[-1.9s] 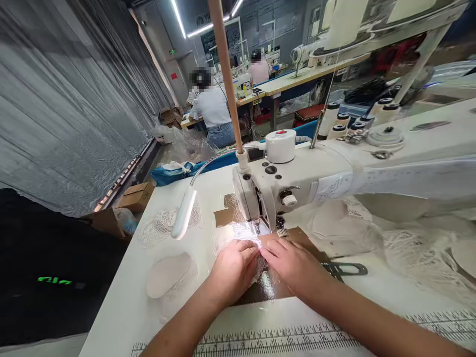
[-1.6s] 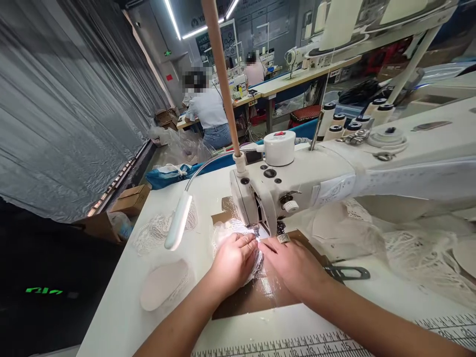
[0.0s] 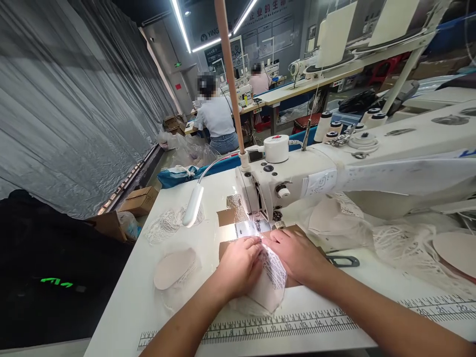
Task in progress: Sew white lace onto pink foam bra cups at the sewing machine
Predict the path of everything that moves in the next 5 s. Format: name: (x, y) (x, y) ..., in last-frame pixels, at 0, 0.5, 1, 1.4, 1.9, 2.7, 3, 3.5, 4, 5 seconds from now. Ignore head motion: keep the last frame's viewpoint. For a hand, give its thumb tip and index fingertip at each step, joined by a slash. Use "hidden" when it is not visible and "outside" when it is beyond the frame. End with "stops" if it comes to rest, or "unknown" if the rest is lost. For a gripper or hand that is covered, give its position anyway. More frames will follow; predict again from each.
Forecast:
pink foam bra cup with white lace: (264, 275) (257, 269) (248, 258) (247, 257) (248, 260) (242, 257) (243, 257) (241, 257) (242, 255) (232, 230)
left hand: (261, 261)/(268, 250) (255, 251)/(262, 234) (254, 255)/(256, 256) (257, 261)/(255, 263) (248, 256)/(251, 261) (255, 270)/(269, 259) (255, 269)/(268, 258) (255, 270)/(269, 255) (248, 266)/(264, 248) (246, 241)/(259, 231)
right hand: (277, 249)/(268, 246) (278, 246)/(266, 242) (279, 243)/(270, 246) (279, 244)/(269, 248) (279, 252)/(265, 252) (304, 275)/(274, 269) (299, 271)/(275, 269) (297, 271)/(275, 266) (295, 269)/(278, 268) (279, 245)/(260, 238)

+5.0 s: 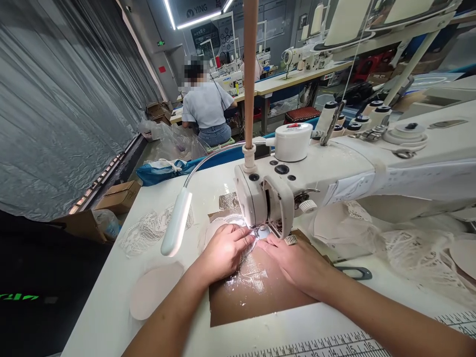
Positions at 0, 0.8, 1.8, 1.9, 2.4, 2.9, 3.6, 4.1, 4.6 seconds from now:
pink foam bra cup with white lace: (227, 238) (244, 276) (245, 270) (244, 266) (237, 248) (232, 245) (235, 251) stops
left hand: (243, 250)/(258, 238) (253, 254)/(253, 252) (246, 263)/(261, 245) (246, 262)/(260, 243) (250, 255)/(261, 242) (255, 263)/(258, 244) (258, 266)/(264, 257) (258, 262)/(264, 248) (256, 264)/(259, 256)
right hand: (282, 256)/(259, 247) (281, 256)/(266, 256) (282, 258)/(262, 249) (283, 258)/(261, 248) (280, 255)/(260, 246) (276, 248)/(260, 246) (280, 256)/(264, 253) (282, 258)/(265, 249) (283, 266)/(263, 257)

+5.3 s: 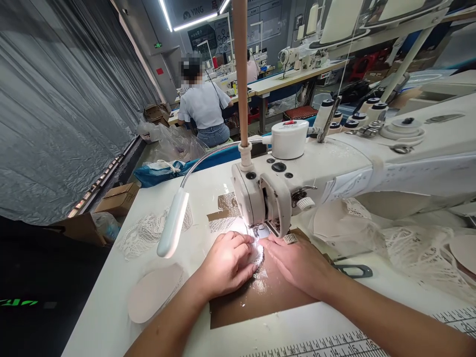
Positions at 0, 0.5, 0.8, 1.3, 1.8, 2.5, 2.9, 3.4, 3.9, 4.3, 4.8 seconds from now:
pink foam bra cup with white lace: (237, 248) (236, 247) (234, 246) (235, 239) (231, 235) (223, 228) (218, 219) (207, 222) stops
pink foam bra cup with white lace: (155, 292) (155, 292) (155, 292) (155, 292) (155, 292) (155, 292) (155, 292) (155, 292) (133, 288) outside (259, 282)
left hand: (256, 267)/(257, 256) (257, 264)/(254, 267) (259, 266)/(262, 258) (256, 264)/(260, 254) (256, 265)/(262, 257) (246, 248)/(253, 237) (233, 236)/(239, 227) (184, 226)/(178, 215) (146, 235)/(142, 235) (167, 337)/(173, 310) (247, 257)/(246, 238)
right hand: (280, 251)/(262, 247) (271, 254)/(266, 258) (273, 260)/(265, 263) (277, 258)/(263, 254) (278, 253)/(260, 249) (276, 252)/(259, 249) (271, 253)/(257, 251) (270, 253)/(254, 251) (269, 256)/(257, 252) (271, 253)/(259, 252) (273, 275)/(281, 285)

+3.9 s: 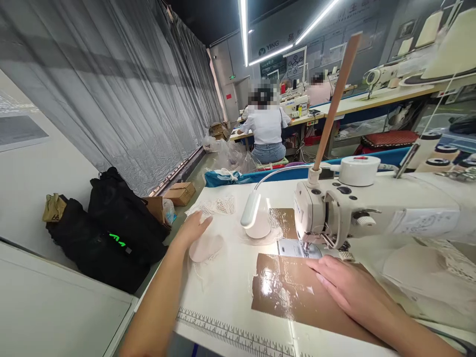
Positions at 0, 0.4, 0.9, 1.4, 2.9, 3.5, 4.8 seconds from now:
pink foam bra cup with white lace: (206, 248) (243, 311) (307, 288) (311, 293) (287, 279) (286, 271) (285, 262)
left hand: (213, 219)/(208, 219) (232, 282)/(232, 272) (296, 263)/(298, 248) (309, 287)/(311, 265) (305, 286)/(311, 268) (302, 274)/(315, 265) (297, 266)/(310, 259)
right hand: (321, 274)/(306, 267) (323, 272)/(309, 268) (323, 290)/(330, 303) (324, 280)/(313, 271) (326, 274)/(320, 281) (326, 262)/(314, 262) (327, 268)/(317, 273)

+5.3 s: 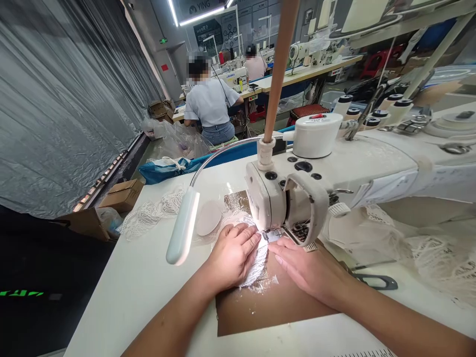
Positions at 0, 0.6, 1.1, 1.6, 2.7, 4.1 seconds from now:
left hand: (258, 252)/(264, 237) (264, 272)/(270, 252) (265, 271)/(272, 252) (265, 274)/(261, 269) (250, 270)/(267, 252) (255, 275)/(269, 264)
right hand: (283, 253)/(271, 254) (287, 260)/(270, 256) (294, 263)/(273, 256) (289, 265)/(278, 267) (299, 280)/(280, 279) (301, 282)/(274, 277)

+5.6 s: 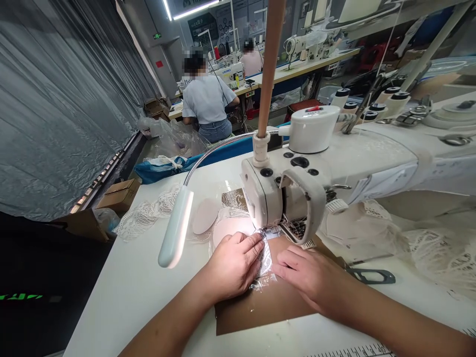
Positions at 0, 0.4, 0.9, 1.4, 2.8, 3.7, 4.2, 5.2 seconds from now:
pink foam bra cup with white lace: (239, 241) (238, 239) (232, 229) (227, 228) (244, 263) (240, 246) (236, 242) (253, 285)
dark thread snips: (370, 277) (370, 277) (370, 277) (370, 277) (370, 277) (370, 277) (370, 277) (329, 272)
left hand: (261, 262)/(267, 244) (258, 262)/(267, 242) (251, 252)/(262, 236) (257, 258)/(254, 231) (272, 270)/(272, 246) (260, 257)/(265, 241) (256, 251)/(260, 235) (259, 301)/(271, 299)
right hand: (301, 279)/(278, 278) (298, 269)/(277, 265) (291, 253)/(268, 244) (297, 258)/(269, 248) (288, 275)/(285, 281) (286, 264)/(274, 258) (282, 263)/(268, 257) (353, 287)/(328, 278)

